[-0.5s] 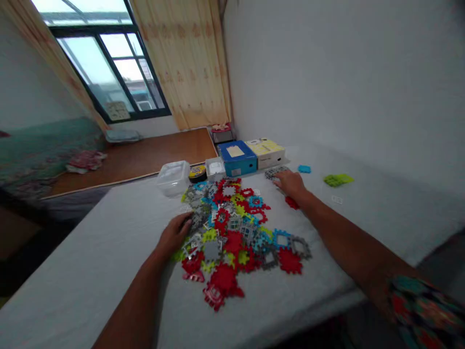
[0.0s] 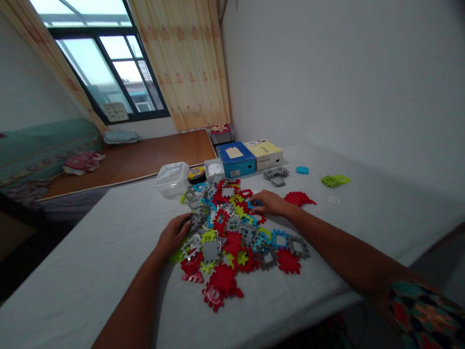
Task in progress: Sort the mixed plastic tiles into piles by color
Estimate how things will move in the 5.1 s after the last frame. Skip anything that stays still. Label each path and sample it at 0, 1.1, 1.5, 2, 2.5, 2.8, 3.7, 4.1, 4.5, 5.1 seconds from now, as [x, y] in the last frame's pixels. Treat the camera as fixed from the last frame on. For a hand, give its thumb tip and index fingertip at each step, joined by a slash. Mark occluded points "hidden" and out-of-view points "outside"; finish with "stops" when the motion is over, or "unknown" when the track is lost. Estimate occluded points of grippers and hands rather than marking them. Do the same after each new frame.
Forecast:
blue gear tile: [254, 205] [290, 178] [302, 169] stops
red frame tile: [246, 193] [246, 193] [246, 194] [255, 190] [315, 188] [309, 193] [311, 196] [311, 196] [311, 196] hidden
red frame tile: [257, 217] [257, 217] [257, 217] [257, 217] [257, 217] [257, 217] [260, 219] [266, 217] [315, 189] [311, 196]

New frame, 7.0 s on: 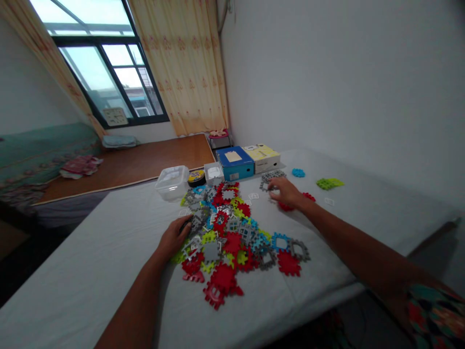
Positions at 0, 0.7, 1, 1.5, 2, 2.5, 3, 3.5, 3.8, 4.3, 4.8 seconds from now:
small white lattice tile: [254, 196] [255, 198] [255, 199] [320, 188] [331, 201] [337, 205] [339, 208] [339, 208] hidden hidden hidden
small white tile: hidden hidden hidden hidden hidden hidden [256, 204] [257, 204] [309, 189] [338, 205] hidden
gray square frame tile: [299, 250] [299, 250] [299, 250] [299, 250] [299, 250] [299, 250] [299, 250] [299, 250] [299, 250] [301, 247] [283, 226]
solid red square tile: [289, 264] [289, 264] [289, 264] [289, 264] [289, 264] [289, 264] [289, 264] [289, 264] [289, 264] [289, 264] [275, 234]
blue square frame tile: [281, 242] [281, 242] [281, 242] [281, 242] [281, 242] [281, 242] [281, 242] [281, 242] [281, 242] [281, 242] [273, 225]
right hand: [271, 194]/[269, 191] [255, 201]/[251, 197] [256, 202]/[253, 196] [312, 191]/[312, 189] [329, 206]/[326, 201] [335, 197]/[334, 198] [259, 207]/[253, 204] [259, 208]/[255, 203] [302, 190]/[302, 188] [302, 251]/[287, 231] [278, 241]/[271, 222]

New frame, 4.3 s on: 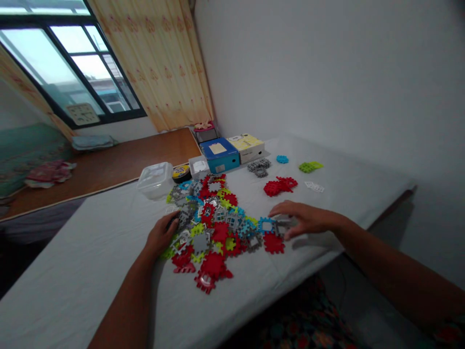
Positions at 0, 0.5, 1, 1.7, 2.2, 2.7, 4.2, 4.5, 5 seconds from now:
gray square frame tile: [283, 228] [268, 211] [273, 208] [275, 168] [267, 168] stops
solid red square tile: [274, 243] [262, 219] [264, 222] [264, 222] [264, 222] [264, 221] [284, 182] hidden hidden
blue square frame tile: [267, 226] [259, 211] [261, 213] [261, 213] [261, 213] hidden [267, 217] [289, 184] [295, 157]
right hand: [284, 231]/[271, 216] [264, 225]/[257, 209] [279, 210]/[272, 206] [277, 163]/[276, 164] [266, 173]/[265, 172] [270, 228]/[258, 212] [268, 225]/[261, 212] [285, 189]/[282, 185] [294, 162]/[293, 155]

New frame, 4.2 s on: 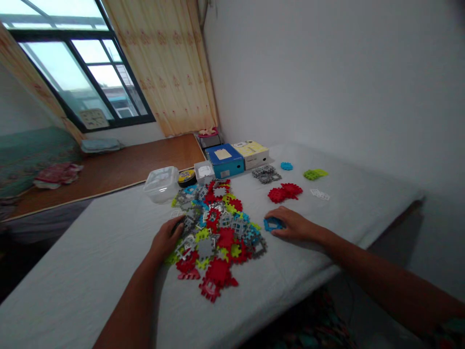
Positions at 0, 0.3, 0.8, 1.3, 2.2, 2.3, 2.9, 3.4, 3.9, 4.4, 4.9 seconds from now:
blue square frame tile: [274, 224] [295, 191] [300, 164] [294, 165] stops
red gear tile: [236, 206] [236, 206] [236, 206] [236, 206] [242, 202] [255, 190] [295, 183] hidden hidden hidden hidden
gray lattice tile: hidden hidden hidden hidden [239, 229] [239, 229] [239, 229] [239, 226] [243, 209] [276, 168] hidden
right hand: [274, 232]/[266, 219] [291, 196]/[288, 192] [299, 169]/[297, 162] [300, 169]/[292, 161] [248, 197]/[245, 196] [259, 187]/[258, 186] [289, 181]/[288, 177] [241, 230]/[236, 219] [243, 211]/[244, 210] [277, 168]/[278, 166] [253, 190]/[251, 188]

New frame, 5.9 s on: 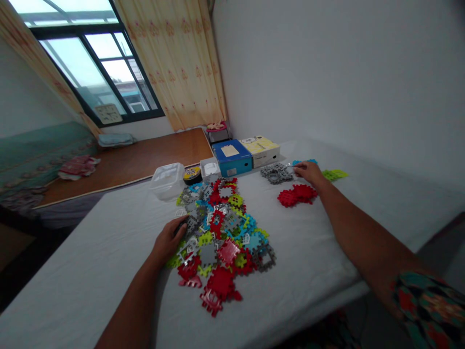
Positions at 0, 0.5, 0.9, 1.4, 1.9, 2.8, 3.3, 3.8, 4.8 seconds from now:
small gray frame tile: hidden hidden hidden hidden [233, 215] [249, 183] [271, 174] hidden hidden
blue frame tile: hidden hidden hidden hidden hidden [245, 221] [245, 221] [245, 222] [302, 155]
right hand: [294, 170]/[293, 169] [286, 171]/[282, 169] [244, 222]/[238, 211] [244, 206]/[240, 204] [236, 224]/[231, 208] [255, 192]/[255, 181] [268, 182]/[269, 176] [246, 234]/[236, 224] [304, 156]/[304, 153]

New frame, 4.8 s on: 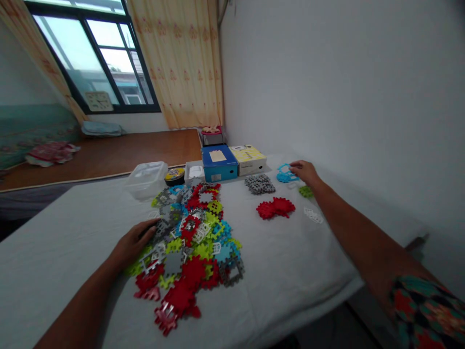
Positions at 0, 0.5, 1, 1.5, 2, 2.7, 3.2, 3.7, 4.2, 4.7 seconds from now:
blue frame tile: [286, 170] [291, 174] [296, 178] [294, 177] [292, 179] [292, 179] [292, 179] hidden hidden hidden
blue gear tile: [225, 230] [225, 230] [225, 230] [225, 230] [225, 230] [233, 220] [231, 215] [283, 177] stops
blue pentagon frame tile: hidden hidden hidden hidden hidden [227, 226] [227, 226] [227, 226] [227, 226] [233, 213]
right hand: [287, 171]/[287, 168] [320, 181]/[316, 177] [313, 177]/[312, 175] [294, 179]/[297, 176] [232, 219]/[226, 210] [237, 228]/[233, 215] [234, 223]/[231, 209] [281, 177]/[285, 173] [245, 207]/[239, 202] [241, 217]/[230, 209]

